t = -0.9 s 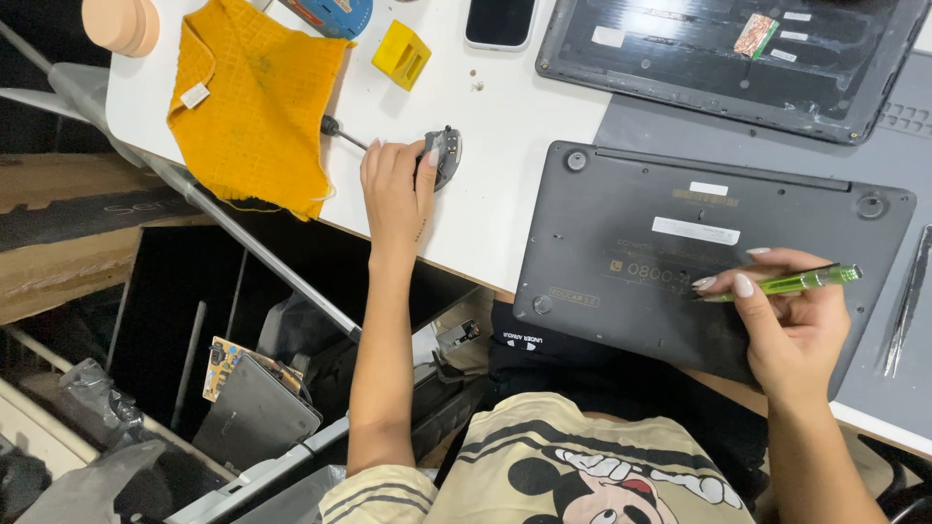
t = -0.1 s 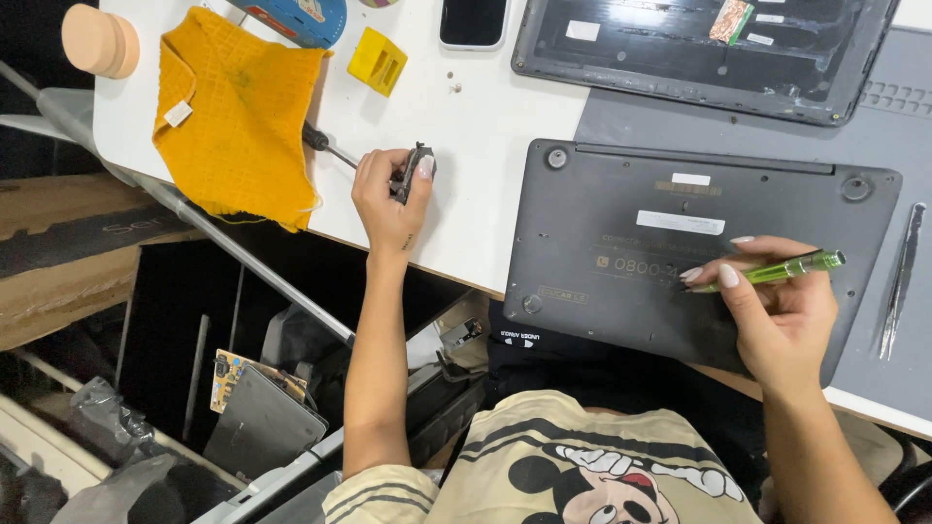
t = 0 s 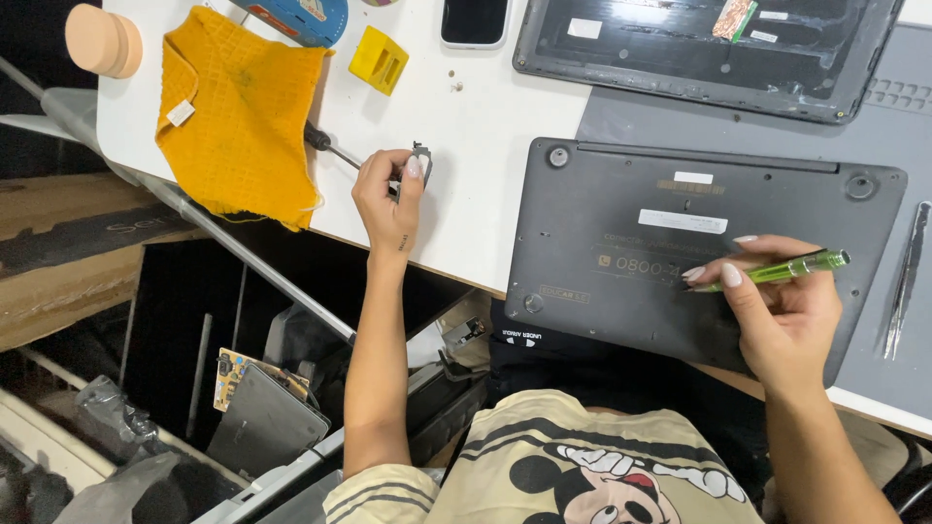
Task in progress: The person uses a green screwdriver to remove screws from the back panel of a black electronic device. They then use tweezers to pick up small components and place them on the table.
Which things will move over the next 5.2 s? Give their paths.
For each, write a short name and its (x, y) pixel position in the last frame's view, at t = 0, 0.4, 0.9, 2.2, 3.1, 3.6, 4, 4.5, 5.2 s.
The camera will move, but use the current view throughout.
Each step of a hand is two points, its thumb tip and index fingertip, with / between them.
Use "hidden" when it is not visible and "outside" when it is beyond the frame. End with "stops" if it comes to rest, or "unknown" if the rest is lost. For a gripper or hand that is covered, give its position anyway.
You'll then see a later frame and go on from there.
green screwdriver: (775, 271) (776, 271) (778, 270) (861, 279) (864, 278) (862, 280) (864, 282) (849, 277) (846, 276)
dark gray magnet holding screws: (414, 169) (409, 182) (367, 183) (648, 272) (706, 271) (705, 255) (645, 240) (694, 272) (693, 270)
left hand: (411, 164)/(417, 167) (388, 157)/(390, 192) (322, 147)/(367, 180) (680, 286)/(630, 253) (735, 294)/(685, 257) (739, 273)/(682, 239) (676, 260)/(632, 222) (715, 296)/(680, 252) (716, 289)/(683, 247)
right hand: (732, 269)/(748, 249) (732, 269)/(748, 247) (736, 267)/(751, 245) (827, 263)/(842, 255) (832, 263)/(833, 251) (834, 263)/(830, 252) (837, 271)/(836, 252) (820, 266)/(820, 248) (820, 265)/(821, 245)

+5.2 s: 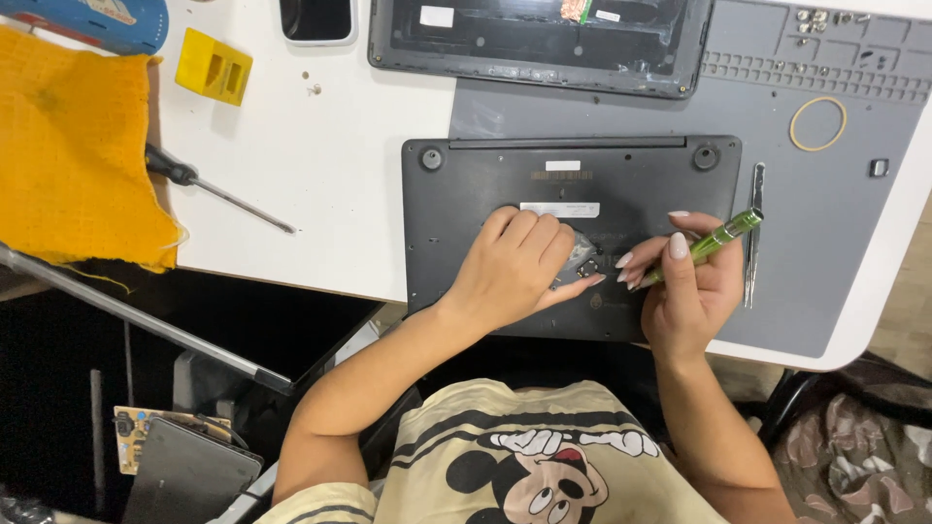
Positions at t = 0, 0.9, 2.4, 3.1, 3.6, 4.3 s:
green screwdriver: (703, 247) (701, 252) (624, 269) (605, 261) (590, 264) (586, 273)
dark gray magnet holding screws: (575, 259) (569, 242) (518, 238) (517, 234) stops
left hand: (598, 275)/(563, 238) (592, 258)/(547, 226) (543, 253)/(501, 219) (533, 249)/(497, 219) stops
right hand: (681, 241)/(681, 220) (685, 242)/(688, 221) (614, 267)/(598, 243) (575, 257)/(577, 248) (560, 263)/(570, 243) (556, 270)/(572, 268)

